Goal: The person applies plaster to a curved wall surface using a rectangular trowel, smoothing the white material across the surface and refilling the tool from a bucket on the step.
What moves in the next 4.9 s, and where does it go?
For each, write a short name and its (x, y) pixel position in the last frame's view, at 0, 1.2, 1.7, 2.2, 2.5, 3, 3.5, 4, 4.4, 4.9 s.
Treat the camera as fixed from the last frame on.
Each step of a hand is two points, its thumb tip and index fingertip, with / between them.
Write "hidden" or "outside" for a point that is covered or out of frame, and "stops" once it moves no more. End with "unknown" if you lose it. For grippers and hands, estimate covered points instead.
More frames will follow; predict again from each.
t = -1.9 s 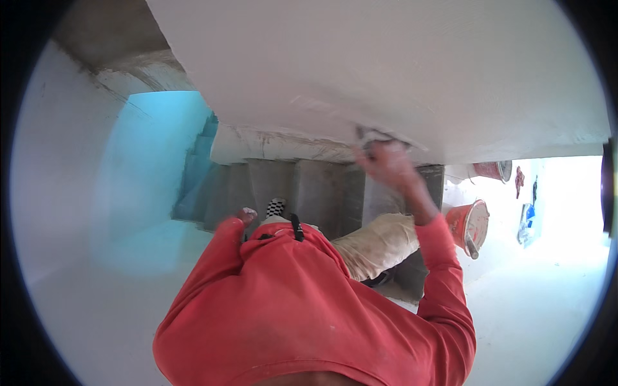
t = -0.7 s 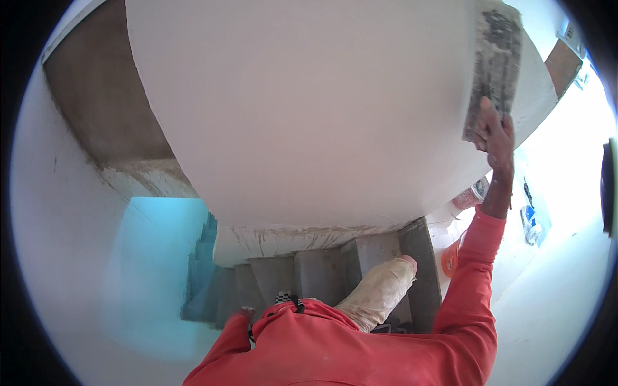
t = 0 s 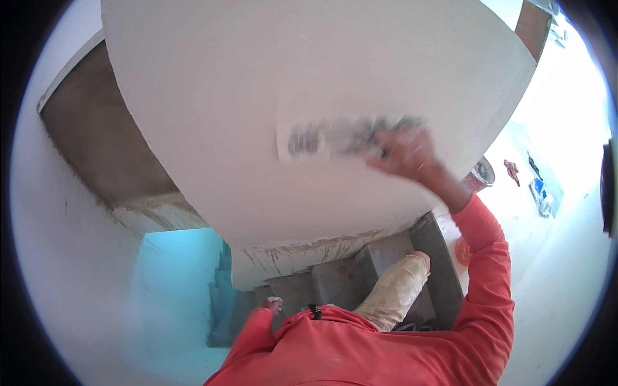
rectangular plastering trowel: (352, 138) (469, 54) (383, 27) (307, 30) (335, 8) (326, 66) (326, 243) (410, 263) (417, 246) (452, 226)
left hand: (279, 301)/(281, 301) (270, 303)/(271, 303) (273, 309)/(274, 309) (281, 302)/(282, 304) (278, 300)/(279, 301) (273, 307)/(274, 310) (288, 280)/(288, 280) (376, 268)/(377, 279) (415, 252)/(413, 258) (447, 220)/(447, 236)
right hand: (370, 151)/(383, 140) (471, 71)/(475, 83) (404, 55)/(408, 72) (349, 61)/(378, 59) (368, 45)/(395, 53) (366, 97)/(383, 94) (352, 251)/(361, 241) (400, 282)/(405, 279) (466, 254)/(467, 251) (481, 252)/(477, 260)

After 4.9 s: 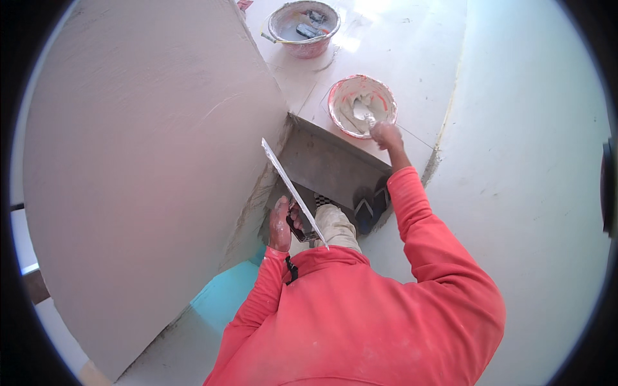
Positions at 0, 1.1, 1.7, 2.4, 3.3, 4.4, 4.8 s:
rectangular plastering trowel: (295, 193) (282, 195) (285, 194) (336, 147) (316, 197) (313, 179) (247, 134)
small wooden-handled trowel: (369, 118) (362, 112) (357, 132) (378, 150) (380, 107) (397, 115) (397, 115)
left hand: (281, 200)/(295, 209) (269, 204)/(284, 209) (269, 196)/(287, 206) (321, 146)/(335, 142) (317, 210)/(317, 194) (285, 184)/(291, 169) (257, 271)/(257, 271)
right hand: (372, 131)/(376, 139) (367, 117)/(368, 117) (375, 152)/(371, 154) (389, 198)/(401, 189) (391, 111)/(393, 108) (335, 195)/(319, 185) (258, 139)/(253, 155)

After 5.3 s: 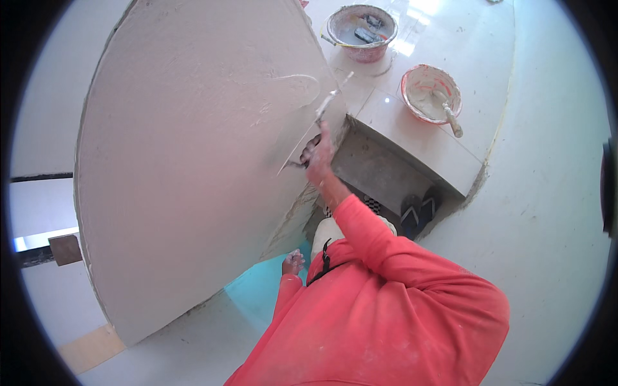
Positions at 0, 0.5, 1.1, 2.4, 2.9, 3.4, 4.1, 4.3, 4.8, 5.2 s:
rectangular plastering trowel: (315, 122) (193, 154) (194, 216) (242, 152) (191, 196) (195, 131) (201, 202) (187, 104) (228, 82) (156, 147)
left hand: (299, 253)/(299, 252) (288, 245)/(287, 246) (299, 255)/(298, 256) (302, 259)/(303, 258) (302, 251)/(303, 252) (309, 265)/(309, 265) (295, 250)/(298, 251) (303, 257)/(304, 257) (313, 260)/(316, 261) (306, 253)/(310, 256)
right hand: (324, 124)/(317, 142) (225, 176)/(237, 168) (218, 221)/(234, 207) (266, 152)/(283, 137) (223, 196)/(231, 177) (228, 146)/(246, 127) (226, 192)/(241, 175) (225, 89)/(255, 68) (261, 89)/(287, 80) (192, 170)/(203, 153)

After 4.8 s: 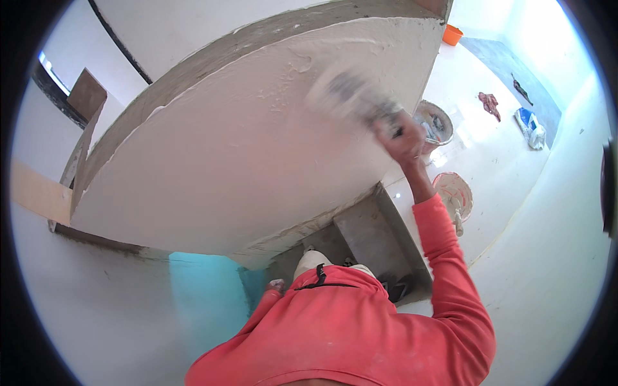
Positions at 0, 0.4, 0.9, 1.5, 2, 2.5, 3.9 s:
rectangular plastering trowel: (359, 101) (283, 97) (262, 120) (399, 100) (240, 180) (226, 166) (305, 141)
left hand: (283, 282)/(285, 284) (282, 272)/(284, 276) (296, 272)/(296, 271) (283, 289)/(284, 291) (279, 267)/(279, 266) (281, 266)/(281, 265) (274, 294)/(273, 296)
right hand: (377, 121)/(393, 127) (300, 133)/(308, 129) (285, 145)/(300, 144) (408, 102)/(400, 112) (261, 190)/(272, 179) (239, 178)/(259, 180) (307, 165)/(313, 164)

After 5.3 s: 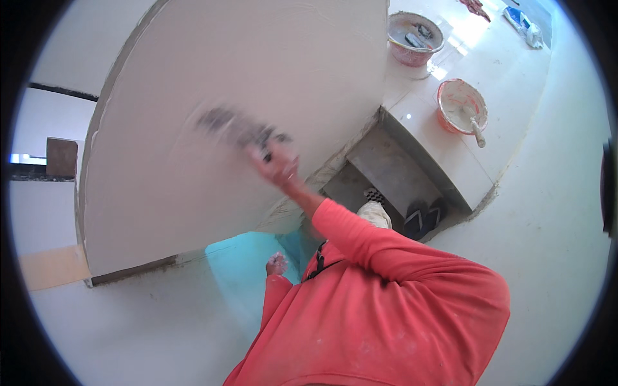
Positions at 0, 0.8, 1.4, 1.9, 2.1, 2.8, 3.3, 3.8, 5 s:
rectangular plastering trowel: (241, 130) (306, 98) (349, 48) (353, 77) (273, 59) (334, 67) (350, 61) (357, 71) (363, 89)
left hand: (283, 255)/(281, 253) (294, 280)/(292, 278) (301, 283)/(298, 280) (300, 269)/(300, 269) (308, 270)/(307, 268) (308, 256)/(307, 256) (309, 237)/(308, 237) (305, 232)/(304, 232) (300, 251)/(296, 250)
right hand: (251, 152)/(266, 149) (307, 109)/(301, 123) (355, 63)/(353, 66) (363, 76)/(361, 96) (289, 88)/(295, 95) (350, 79)/(357, 69) (360, 64)/(354, 81) (358, 80)/(351, 87) (369, 89)/(364, 100)

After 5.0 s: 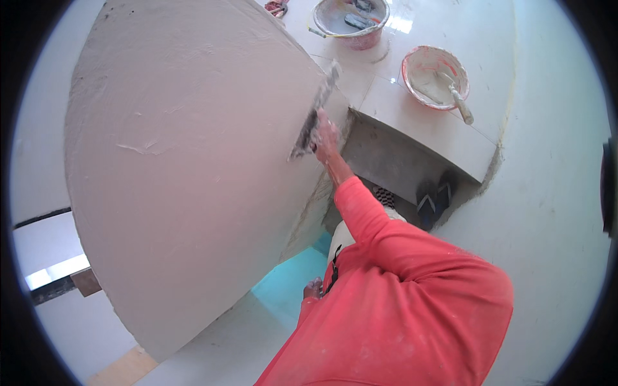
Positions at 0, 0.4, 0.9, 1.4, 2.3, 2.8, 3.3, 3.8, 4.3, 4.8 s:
rectangular plastering trowel: (315, 111) (298, 119) (247, 112) (300, 151) (338, 127) (277, 146) (331, 147) (239, 161) (248, 117) (261, 70)
left hand: (320, 279)/(317, 277) (320, 289)/(316, 286) (305, 265)/(306, 265) (312, 284)/(313, 285) (310, 295)/(308, 296) (307, 282)/(306, 283) (310, 294)/(308, 295) (309, 277)/(308, 278) (314, 273)/(317, 274) (317, 254)/(318, 252)
right hand: (321, 108)/(320, 122) (313, 106)/(315, 127) (255, 142)/(265, 145) (300, 158)/(299, 171) (346, 125)/(345, 139) (295, 159)/(300, 160) (338, 147)/(337, 160) (268, 174)/(279, 171) (255, 141)/(264, 156) (265, 86)/(263, 101)

